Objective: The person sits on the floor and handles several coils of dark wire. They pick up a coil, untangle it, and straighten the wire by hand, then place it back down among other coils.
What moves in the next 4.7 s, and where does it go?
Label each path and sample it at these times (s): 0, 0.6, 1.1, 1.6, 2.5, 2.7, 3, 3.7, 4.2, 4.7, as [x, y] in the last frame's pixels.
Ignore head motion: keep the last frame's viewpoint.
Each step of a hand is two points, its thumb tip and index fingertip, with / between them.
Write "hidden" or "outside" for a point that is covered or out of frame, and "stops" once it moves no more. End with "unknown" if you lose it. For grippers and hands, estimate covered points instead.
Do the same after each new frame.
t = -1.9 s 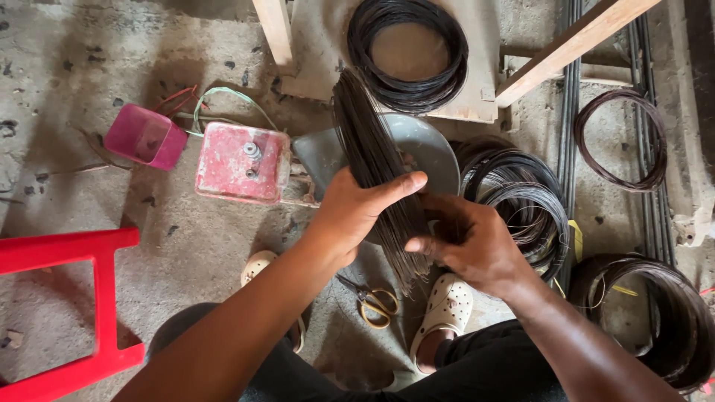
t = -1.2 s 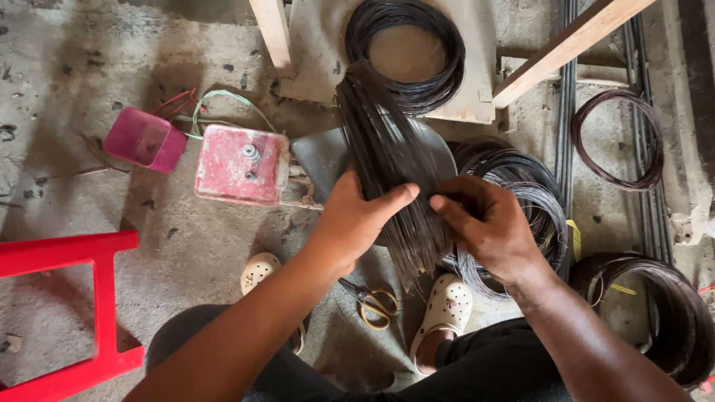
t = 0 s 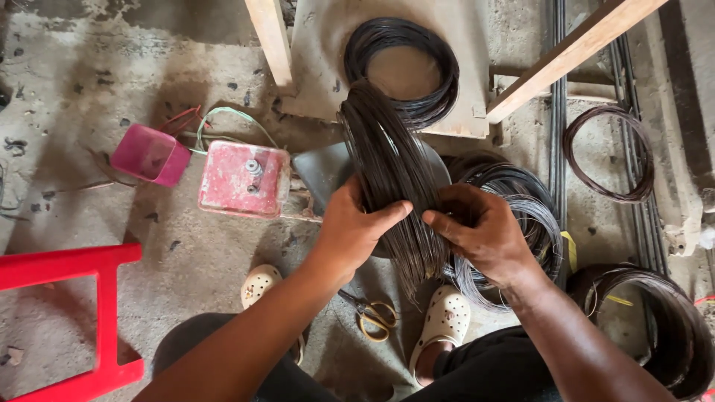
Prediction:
left hand: [420, 206]/[399, 186] [410, 199]/[393, 185] [409, 199]/[395, 190] [406, 195]/[396, 192] [410, 196]/[392, 189] [407, 200]/[393, 188] [411, 202]/[396, 190] stops
right hand: [426, 215]/[432, 200] [426, 219]/[435, 199] [421, 225]/[434, 198] [425, 224]/[438, 197] [433, 217]/[442, 200] [432, 217]/[439, 198] [421, 229]/[433, 203] [429, 223]/[435, 203] [420, 225]/[432, 214] [419, 229]/[428, 221]

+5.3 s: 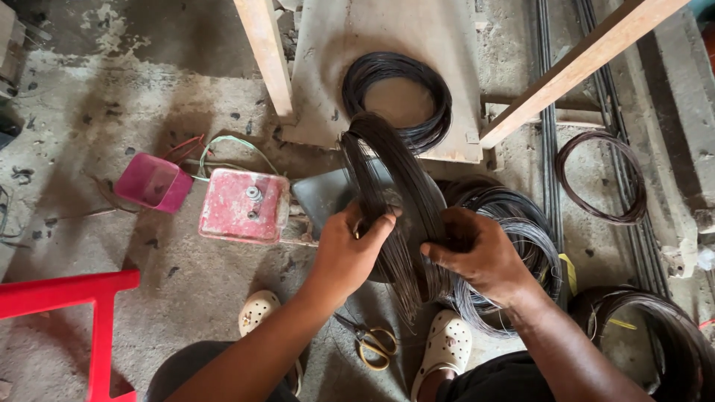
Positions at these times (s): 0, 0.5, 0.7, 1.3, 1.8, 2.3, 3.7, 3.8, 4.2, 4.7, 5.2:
left hand: [395, 212]/[391, 214] [406, 222]/[397, 218] [403, 224]/[394, 216] [402, 219]/[401, 226] [433, 230]/[428, 218] [436, 219]/[435, 207] [450, 251]/[454, 259] [457, 261]/[459, 266] [454, 260]/[443, 241] [463, 257]/[459, 240] [452, 253]/[441, 245]
right hand: [422, 252]/[428, 235] [421, 254]/[427, 236] [417, 263]/[424, 237] [425, 249]/[429, 231] [466, 206]/[452, 234] [522, 206]/[472, 212] [628, 141]/[571, 150] [627, 138]/[573, 149] [613, 135]/[562, 140] [538, 157]/[509, 174] [456, 278]/[453, 230]

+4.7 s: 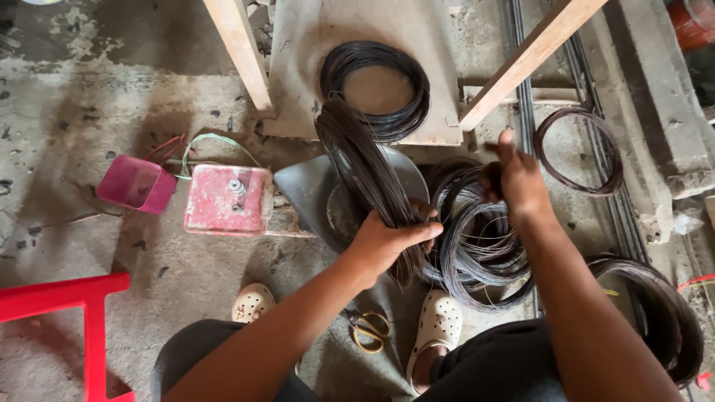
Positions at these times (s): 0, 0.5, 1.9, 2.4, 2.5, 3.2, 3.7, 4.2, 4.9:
large coil of dark wire: [372, 188] [367, 190] [373, 155] [378, 178] [381, 182] [381, 159] [368, 156] [350, 163] [381, 175]
left hand: [439, 230]/[435, 214] [428, 227]/[418, 221] [383, 165]/[395, 146] [371, 153]/[363, 126] [361, 156]/[347, 129] [317, 145]/[305, 107] [294, 141]/[283, 105] [275, 143]/[265, 105] [322, 161]/[313, 120]
right hand: [506, 129]/[482, 149] [431, 248]/[426, 204] [416, 205]/[421, 172] [442, 186]/[472, 133] [468, 206]/[494, 154] [435, 201]/[429, 189] [505, 173]/[503, 162] [514, 180]/[536, 120] [421, 220]/[426, 171]

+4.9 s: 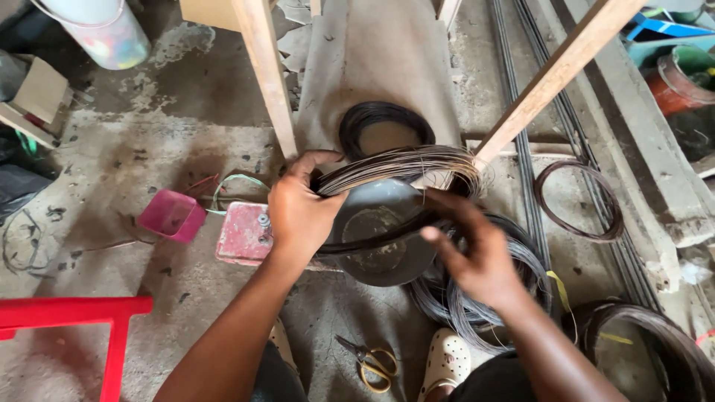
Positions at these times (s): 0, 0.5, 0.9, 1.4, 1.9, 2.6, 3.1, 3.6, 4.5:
large coil of dark wire: [391, 199] [393, 217] [353, 176] [366, 211] [394, 235] [408, 219] [400, 206] [382, 219] [372, 182]
left hand: [344, 186]/[339, 154] [348, 191]/[341, 164] [304, 169]/[303, 155] [324, 192]/[323, 170] [388, 208]/[410, 184] [392, 199]/[408, 119] [333, 149]/[388, 189] [374, 142]/[379, 165] [362, 121]/[371, 150]
right hand: [424, 235]/[427, 195] [462, 183]/[456, 186] [537, 193]/[541, 194] [624, 166]/[606, 181] [515, 197]/[496, 210] [477, 186]/[460, 202] [484, 188]/[465, 206] [438, 220]/[426, 230] [451, 282]/[448, 274]

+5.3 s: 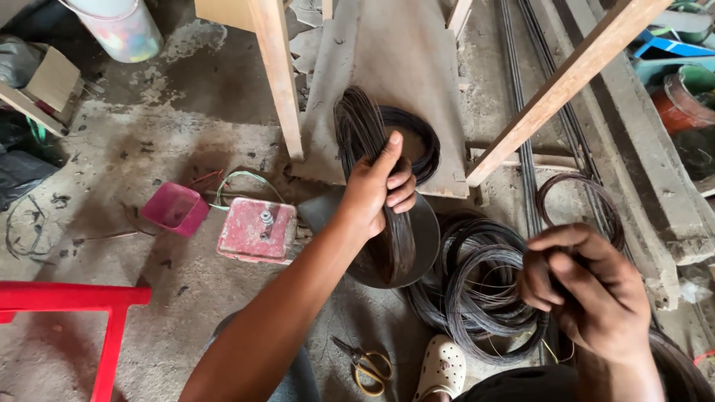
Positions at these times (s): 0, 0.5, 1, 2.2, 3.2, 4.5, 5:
large coil of dark wire: [375, 185] [390, 184] [398, 197] [431, 203] [436, 200] [415, 211] [423, 211]
left hand: [399, 137]/[394, 175] [430, 149]/[421, 179] [440, 148]/[449, 155] [441, 330]/[454, 262] [417, 286]/[416, 265] [400, 230]/[390, 225] [376, 233]/[368, 229]
right hand: [562, 264]/[530, 249] [487, 239]/[477, 224] [467, 197]/[455, 211] [538, 169]/[465, 186] [524, 125]/[481, 120] [439, 172]/[388, 143] [472, 197]/[478, 168]

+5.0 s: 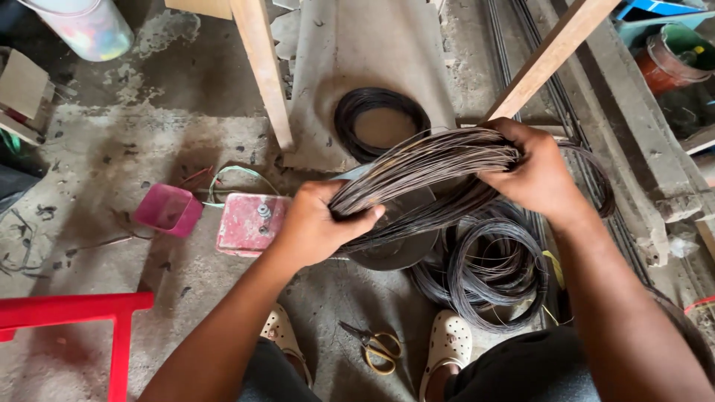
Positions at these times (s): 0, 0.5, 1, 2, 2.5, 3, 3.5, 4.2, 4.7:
large coil of dark wire: [422, 188] [436, 195] [427, 176] [410, 202] [410, 208] [414, 209] [407, 207] [413, 190] [404, 194]
left hand: [379, 213]/[371, 210] [354, 274]/[375, 187] [342, 192]/[330, 211] [378, 197]/[361, 106] [383, 206]/[374, 165] [397, 209]/[404, 163] [387, 207]/[392, 165] [361, 191]/[360, 164] [360, 194]/[358, 165]
right hand: [470, 170]/[474, 140] [512, 166]/[522, 148] [507, 149]/[520, 152] [446, 192]/[455, 169] [441, 200]/[446, 171] [429, 198]/[433, 174] [419, 191]/[427, 171] [491, 159]/[490, 151] [454, 189]/[458, 182]

